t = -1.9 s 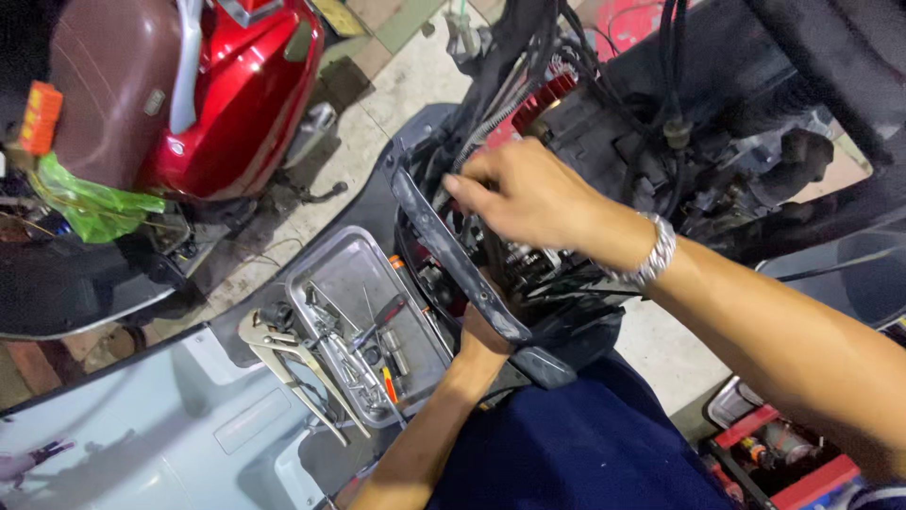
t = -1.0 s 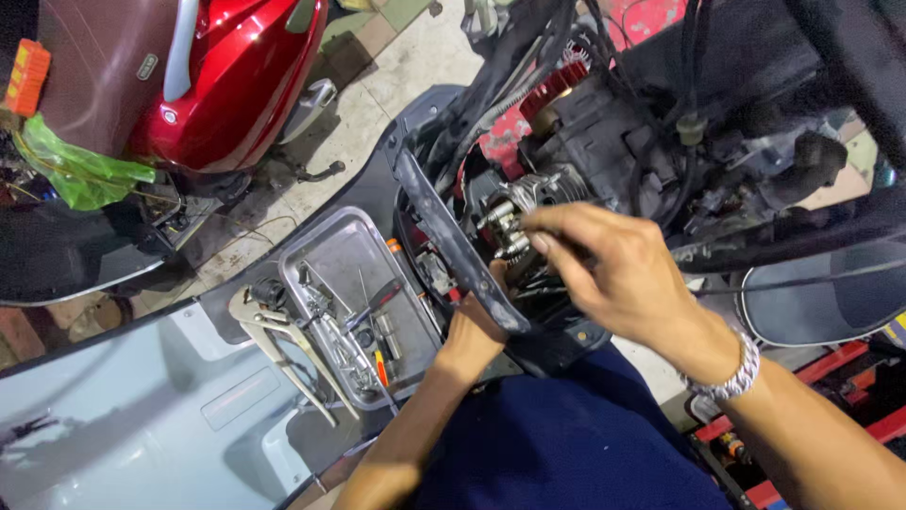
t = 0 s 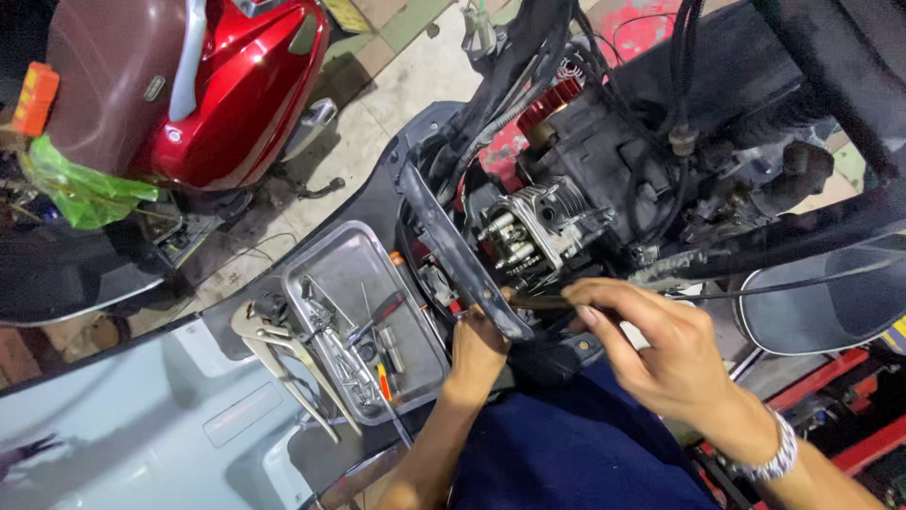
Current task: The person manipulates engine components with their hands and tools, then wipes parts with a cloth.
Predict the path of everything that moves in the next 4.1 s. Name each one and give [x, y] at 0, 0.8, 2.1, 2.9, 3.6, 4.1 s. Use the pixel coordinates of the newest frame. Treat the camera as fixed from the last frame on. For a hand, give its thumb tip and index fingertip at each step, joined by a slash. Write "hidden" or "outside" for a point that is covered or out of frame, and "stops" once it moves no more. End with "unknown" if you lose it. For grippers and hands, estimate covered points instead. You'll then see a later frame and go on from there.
L-shaped steel socket wrench: [538, 300] [458, 225] [464, 230] [459, 229] [445, 196] [434, 171]
left hand: [508, 317]/[511, 286] [485, 276]/[488, 280] [511, 293]/[497, 286] [514, 290]/[496, 272] [519, 293]/[509, 301] [515, 284]/[505, 281]
right hand: [586, 311]/[578, 296] [419, 160]/[422, 154] [447, 212]/[456, 214] [426, 198]/[423, 193] [415, 175]/[447, 189] [418, 168]/[443, 173]

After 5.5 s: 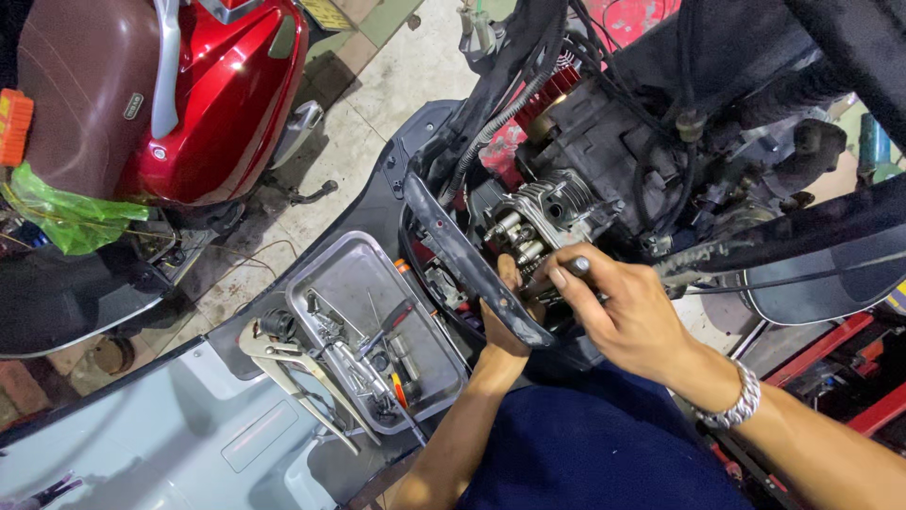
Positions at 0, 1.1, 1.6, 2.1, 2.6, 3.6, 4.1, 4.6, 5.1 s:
L-shaped steel socket wrench: [549, 280] [470, 276] [369, 375] [401, 373] [401, 352] [362, 353] stops
gray metal valve cover: hidden hidden hidden hidden hidden hidden [376, 499] [393, 412] [400, 470]
left hand: [532, 285]/[519, 281] [464, 350]/[462, 343] [396, 433]/[402, 425] [428, 423]/[435, 421] [443, 431]/[436, 401] [500, 403]/[494, 390] [475, 491]/[471, 480] [387, 413]/[393, 414] [412, 485]/[414, 477]
right hand: [561, 279]/[555, 274] [514, 221]/[504, 202] [521, 479]/[512, 449] [486, 477]/[470, 437] [479, 410]/[469, 391] [518, 415]/[505, 403] [515, 503]/[502, 492] outside outside/[467, 492]

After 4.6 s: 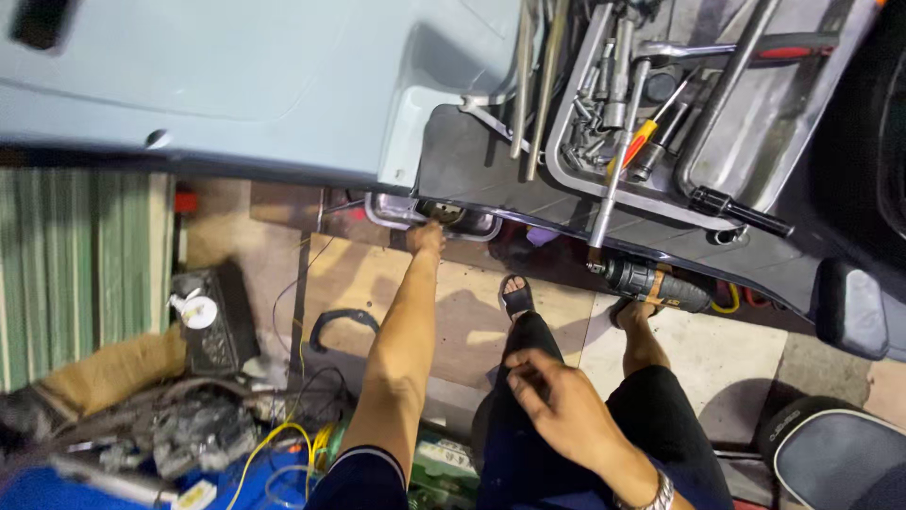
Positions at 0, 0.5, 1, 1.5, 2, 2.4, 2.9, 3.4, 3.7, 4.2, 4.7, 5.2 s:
gray metal valve cover: [447, 213] [451, 259] [710, 506] outside outside outside outside [879, 170] stops
left hand: [436, 208]/[436, 215] [435, 284]/[437, 279] outside/[594, 415] outside outside outside outside outside outside outside outside outside
right hand: [517, 378]/[514, 363] [544, 373]/[545, 354] [786, 465]/[687, 418] outside outside outside outside outside outside outside outside outside

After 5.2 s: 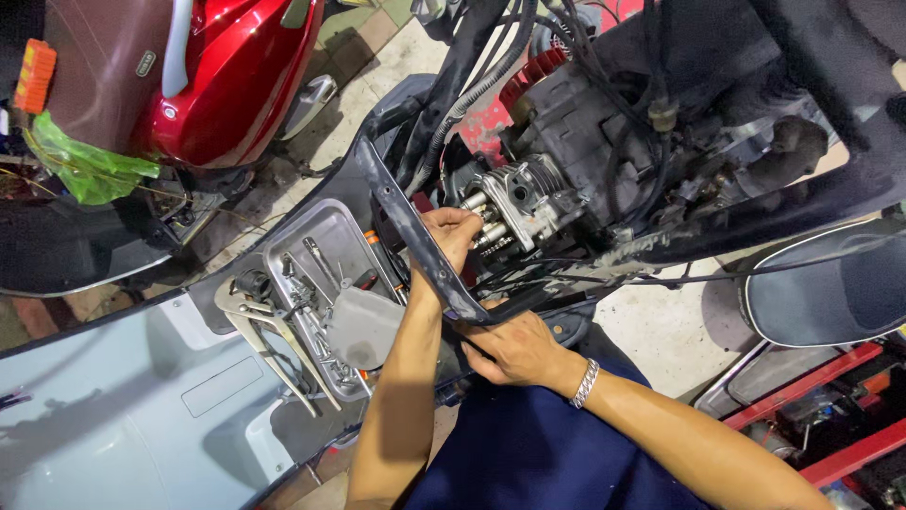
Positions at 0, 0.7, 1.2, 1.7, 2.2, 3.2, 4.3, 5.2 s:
left hand: [478, 219]/[476, 221] [460, 237]/[458, 233] [461, 233]/[463, 232] [462, 235]/[459, 233] [465, 232]/[459, 232] [456, 231]/[452, 233] [478, 221]/[480, 232] [454, 249]/[444, 243]

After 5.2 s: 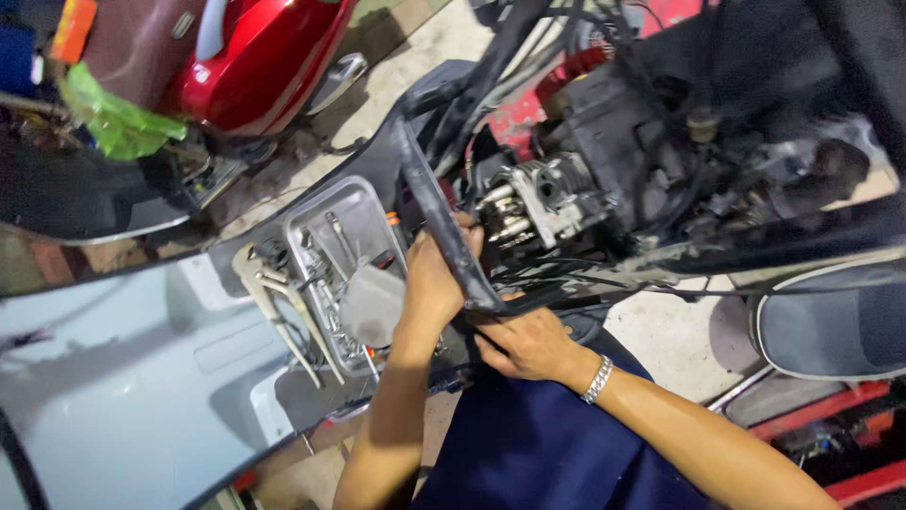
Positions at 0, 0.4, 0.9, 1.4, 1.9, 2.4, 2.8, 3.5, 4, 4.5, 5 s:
gray metal valve cover: [374, 305] [387, 301] [480, 227] [471, 215] [490, 221] [502, 213] [495, 217] [499, 213] [506, 215] stops
left hand: [471, 238]/[461, 231] [417, 329]/[347, 277] [486, 277]/[426, 200] [494, 263]/[443, 193] [506, 269]/[456, 189] [509, 266]/[473, 180] [493, 269]/[472, 187] [513, 267]/[491, 203] [503, 260]/[474, 178] [510, 260]/[483, 176] [515, 266]/[482, 174]
right hand: [478, 344]/[469, 319] [475, 345]/[467, 322] [479, 342]/[473, 320] [502, 329]/[518, 273] [509, 336]/[512, 289] [505, 330]/[507, 296] stops

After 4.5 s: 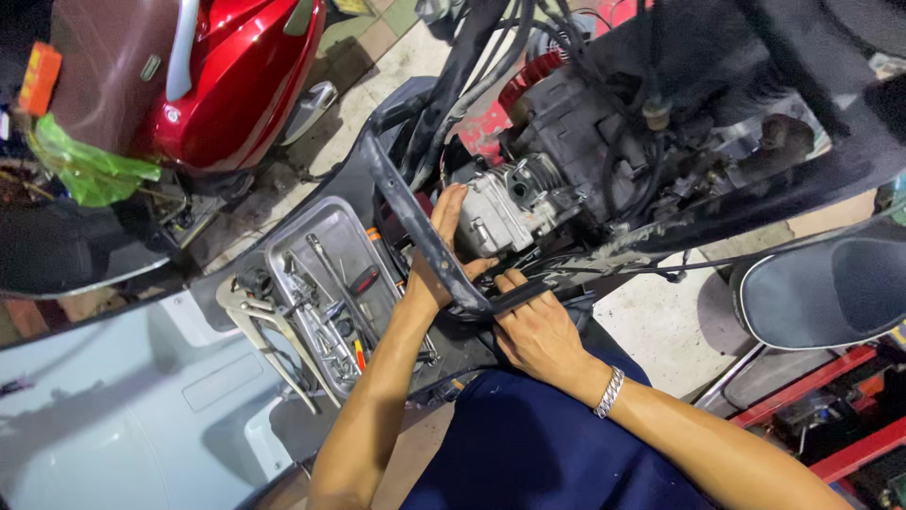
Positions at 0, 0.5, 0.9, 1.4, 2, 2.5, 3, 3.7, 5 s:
gray metal valve cover: [490, 218] [486, 221] [488, 223] [452, 245] stops
left hand: [494, 265]/[459, 186] [499, 270]/[458, 185] [515, 265]/[454, 206] [329, 365]/[320, 360] [372, 402]/[365, 398] [385, 432]/[374, 432] [394, 395]/[393, 397] [401, 397]/[395, 397] [341, 375]/[340, 347]
right hand: [499, 332]/[495, 300] [500, 331]/[493, 300] [495, 336]/[483, 291] [415, 385]/[401, 358] [405, 402]/[373, 377] [439, 442]/[428, 434] [412, 430]/[403, 419] [381, 400]/[361, 383] [389, 394]/[366, 375]

